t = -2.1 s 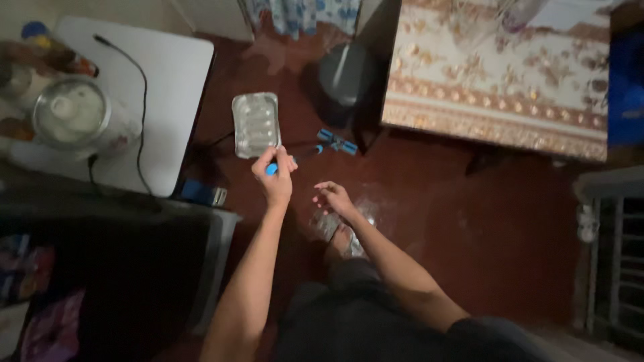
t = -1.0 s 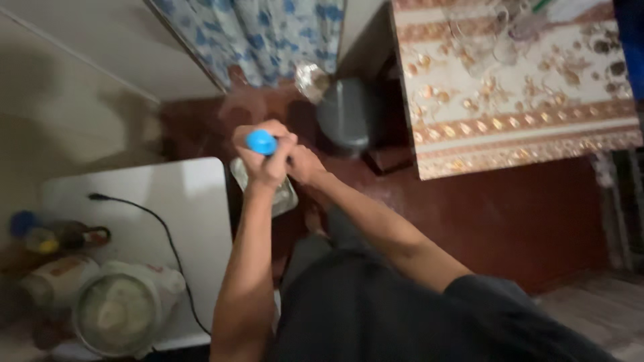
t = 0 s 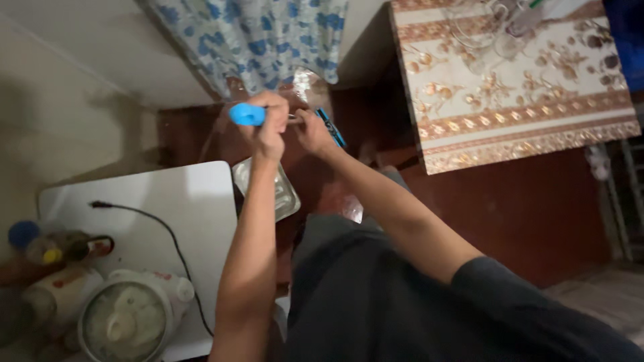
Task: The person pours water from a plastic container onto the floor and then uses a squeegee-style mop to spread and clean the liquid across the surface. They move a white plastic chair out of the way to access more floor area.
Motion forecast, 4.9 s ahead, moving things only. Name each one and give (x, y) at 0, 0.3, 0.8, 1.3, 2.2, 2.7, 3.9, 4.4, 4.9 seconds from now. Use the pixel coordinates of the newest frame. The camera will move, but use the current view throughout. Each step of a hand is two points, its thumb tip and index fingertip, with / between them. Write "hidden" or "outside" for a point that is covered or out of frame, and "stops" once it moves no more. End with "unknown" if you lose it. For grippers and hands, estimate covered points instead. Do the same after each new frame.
blue squeegee mop: (293, 119) (341, 125) (418, 162) (417, 218) (432, 340) outside (386, 206) (363, 184) (409, 299)
left hand: (278, 105)/(282, 114) (345, 111)/(344, 122) (450, 191)/(445, 197) (450, 270)/(446, 272) outside outside (390, 240)/(397, 253) (359, 225)/(359, 224) (418, 357)/(408, 350)
right hand: (296, 126)/(295, 116) (339, 137)/(334, 122) (393, 179)/(393, 172) (399, 230)/(394, 208) (434, 335)/(422, 337) outside (424, 241)/(410, 239) (448, 273)/(436, 271) (455, 344)/(444, 340)

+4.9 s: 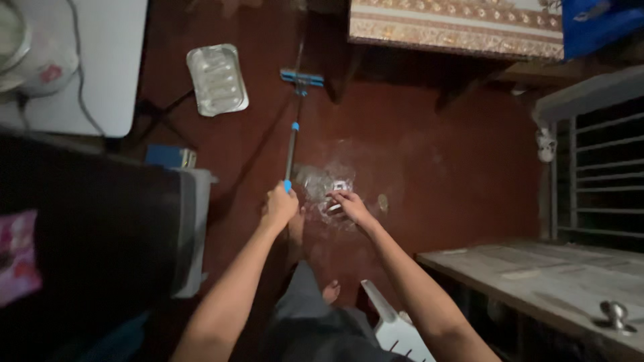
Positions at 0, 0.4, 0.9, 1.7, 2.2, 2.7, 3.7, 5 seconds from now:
blue squeegee mop: (295, 129) (304, 176) (307, 96) (321, 42) (318, 146) (313, 118) outside outside
left hand: (292, 190)/(286, 187) (302, 233)/(297, 227) (315, 155)/(307, 147) (332, 87)/(321, 83) (328, 209)/(324, 213) (311, 164)/(309, 170) (287, 52)/(291, 59) (278, 56)/(282, 67)
right hand: (335, 194)/(328, 194) (311, 238)/(302, 208) (310, 163)/(305, 141) (356, 169)/(355, 162) (353, 208)/(349, 206) (341, 190)/(336, 167) (286, 49)/(276, 39) (277, 35)/(274, 31)

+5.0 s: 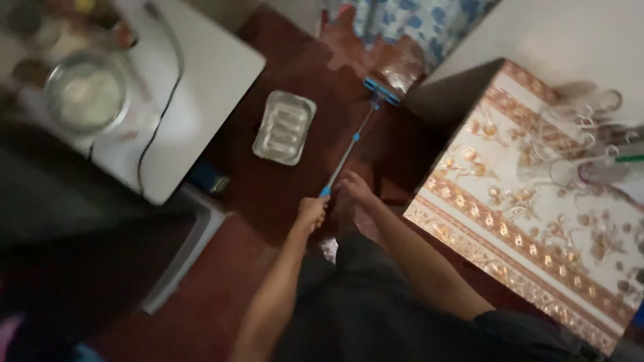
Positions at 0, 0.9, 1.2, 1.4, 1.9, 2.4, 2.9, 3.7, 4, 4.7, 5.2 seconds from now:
blue squeegee mop: (355, 139) (331, 291) (353, 323) outside outside outside outside outside outside outside outside
left hand: (328, 196)/(326, 208) (320, 346)/(317, 354) outside outside outside outside outside outside outside outside outside
right hand: (339, 177)/(341, 164) (329, 301)/(321, 297) (354, 329)/(340, 329) outside outside outside outside outside/(340, 361) outside outside outside

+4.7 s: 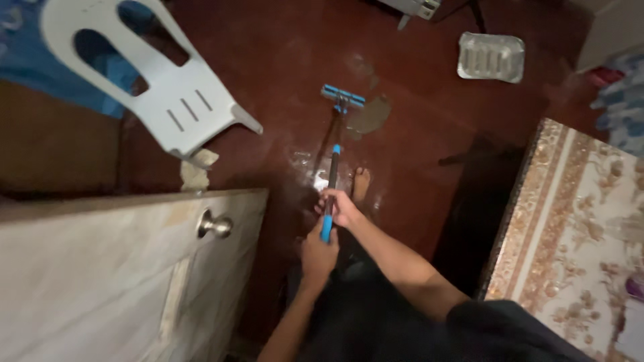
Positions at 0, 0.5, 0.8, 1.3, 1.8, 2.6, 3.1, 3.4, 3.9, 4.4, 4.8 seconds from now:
blue squeegee mop: (336, 152) (369, 42) (388, 10) (370, 78) (325, 151) (320, 77) outside (326, 16) (297, 112) (285, 143) (287, 56)
left hand: (335, 229)/(326, 217) (362, 110)/(356, 99) (381, 69)/(376, 64) (359, 145)/(355, 140) (307, 210)/(309, 220) (334, 134)/(330, 142) (363, 42)/(358, 46) (325, 54)/(324, 59) (292, 158)/(295, 166) (299, 206)/(301, 207) (302, 116)/(305, 129)
right hand: (321, 189)/(321, 190) (371, 115)/(368, 113) (403, 100)/(399, 99) (387, 148)/(376, 150) (293, 195)/(297, 204) (338, 138)/(335, 140) (392, 88)/(387, 93) (388, 94)/(382, 97) (308, 141)/(305, 149) (283, 191)/(287, 201) (296, 115)/(292, 125)

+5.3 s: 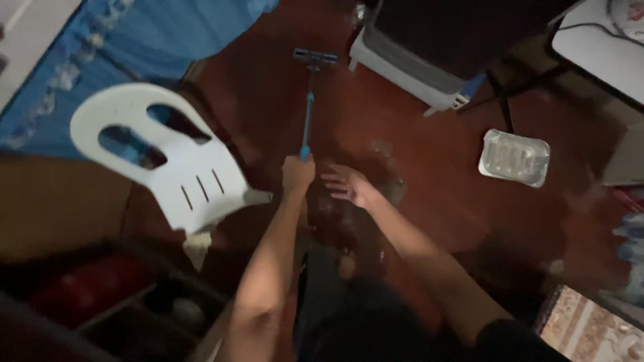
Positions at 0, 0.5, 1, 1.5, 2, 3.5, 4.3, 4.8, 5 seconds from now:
blue squeegee mop: (310, 100) (307, 10) (320, 36) (332, 106) (334, 162) (361, 196) (313, 103) (278, 58) (298, 67)
left hand: (309, 153)/(307, 163) (306, 60)/(307, 69) (320, 93)/(319, 91) (316, 160)/(316, 155) (328, 223)/(324, 220) (397, 231)/(405, 239) (355, 135)/(360, 145) (320, 93)/(316, 96) (350, 107)/(343, 112)
right hand: (337, 167)/(331, 165) (344, 108)/(334, 106) (357, 145)/(347, 143) (385, 207)/(373, 205) (383, 245)/(372, 244) (380, 221)/(372, 215) (399, 122)/(391, 128) (390, 75)/(385, 85) (402, 85)/(398, 93)

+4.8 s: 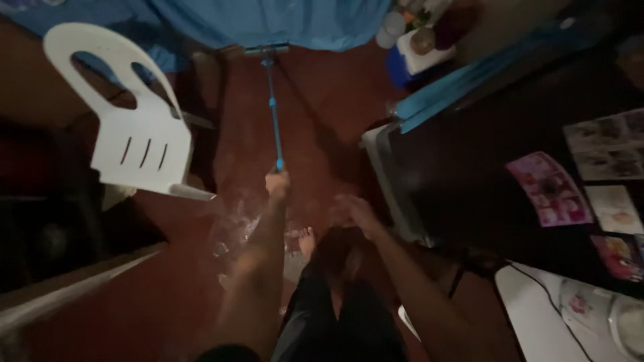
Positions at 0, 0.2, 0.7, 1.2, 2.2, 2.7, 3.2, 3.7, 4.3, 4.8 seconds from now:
blue squeegee mop: (273, 104) (282, 124) (308, 182) (339, 239) (320, 73) (334, 167) (344, 154) (354, 63) (367, 100) (364, 169)
left hand: (286, 157)/(284, 156) (299, 188)/(294, 186) (332, 257)/(325, 257) (373, 326)/(350, 315) (341, 129)/(336, 139) (350, 240)/(338, 246) (360, 241)/(348, 243) (355, 120)/(352, 128) (372, 161)/(369, 166) (365, 245)/(351, 232)
right hand: (340, 194)/(336, 196) (348, 207)/(344, 209) (345, 245)/(326, 228) (339, 292)/(348, 290) (361, 138)/(343, 120) (340, 217)/(332, 209) (337, 206)/(344, 205) (348, 121)/(346, 109) (363, 150)/(356, 138) (350, 215)/(348, 214)

